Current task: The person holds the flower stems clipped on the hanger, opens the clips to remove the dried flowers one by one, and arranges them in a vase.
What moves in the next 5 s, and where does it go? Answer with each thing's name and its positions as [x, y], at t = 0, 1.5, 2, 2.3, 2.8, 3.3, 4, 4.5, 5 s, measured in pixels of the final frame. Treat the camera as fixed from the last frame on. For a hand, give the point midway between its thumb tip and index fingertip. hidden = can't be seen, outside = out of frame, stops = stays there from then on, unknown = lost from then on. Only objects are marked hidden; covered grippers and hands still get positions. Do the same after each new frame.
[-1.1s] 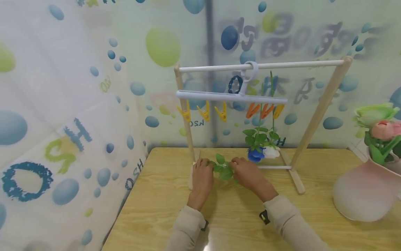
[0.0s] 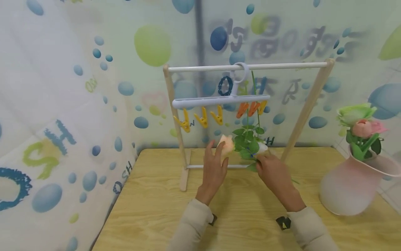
peach rose: [227, 144] [324, 78] [350, 83] [364, 91] [384, 106] [383, 110] [364, 111] [367, 114] [356, 111]
blue rose: [249, 156] [249, 156] [258, 161] [261, 160] [264, 166] [261, 166] [257, 168] stops
left hand: [223, 151] [242, 144] [246, 144] [249, 146] [256, 150] [256, 155] [254, 156] stops
right hand: [255, 162] [342, 117] [362, 128] [364, 138] [369, 151] [370, 159] [364, 160] [361, 158] [360, 155]

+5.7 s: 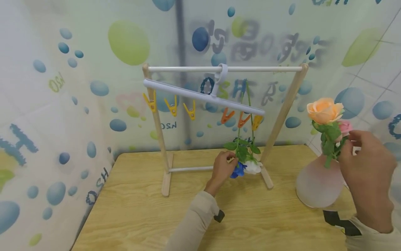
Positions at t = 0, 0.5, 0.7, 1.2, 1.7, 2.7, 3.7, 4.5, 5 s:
blue rose: [238, 169] [236, 170] [236, 171] [236, 172] [236, 174] [219, 186] [205, 165] [206, 144] [234, 124]
orange clip: [243, 120] [243, 120] [243, 120] [242, 122] [241, 122] [246, 118] [246, 112] stops
left hand: [235, 158] [232, 158] [232, 158] [232, 160] [233, 161] [216, 175] [192, 169] [199, 151] [211, 147]
right hand: [349, 137] [288, 127] [268, 125] [242, 120] [239, 120] [243, 117] [211, 168] [227, 163] [253, 152]

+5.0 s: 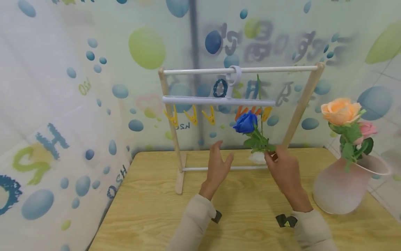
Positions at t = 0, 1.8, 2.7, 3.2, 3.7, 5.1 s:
blue rose: [246, 124] [385, 82] [368, 101] [360, 103] [369, 133] [371, 150]
white rose: [258, 158] [258, 158] [262, 148] [264, 149] [265, 153] [254, 160]
left hand: [223, 147] [245, 134] [256, 130] [264, 138] [261, 137] [264, 142]
right hand: [265, 153] [366, 123] [359, 148] [357, 150] [357, 160] [290, 125]

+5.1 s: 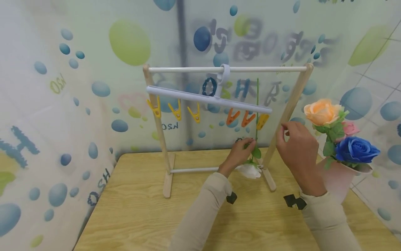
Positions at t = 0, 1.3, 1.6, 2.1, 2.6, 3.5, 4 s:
white rose: [250, 171] [240, 179] [223, 182] [196, 166] [184, 160] [206, 134] [226, 133]
yellow clip: [262, 121] [265, 123] [263, 124] [273, 109] stops
left hand: [253, 142] [247, 152] [236, 158] [219, 159] [210, 157] [228, 154] [207, 154]
right hand: [281, 126] [259, 121] [259, 119] [253, 126] [224, 158] [233, 163] [252, 159]

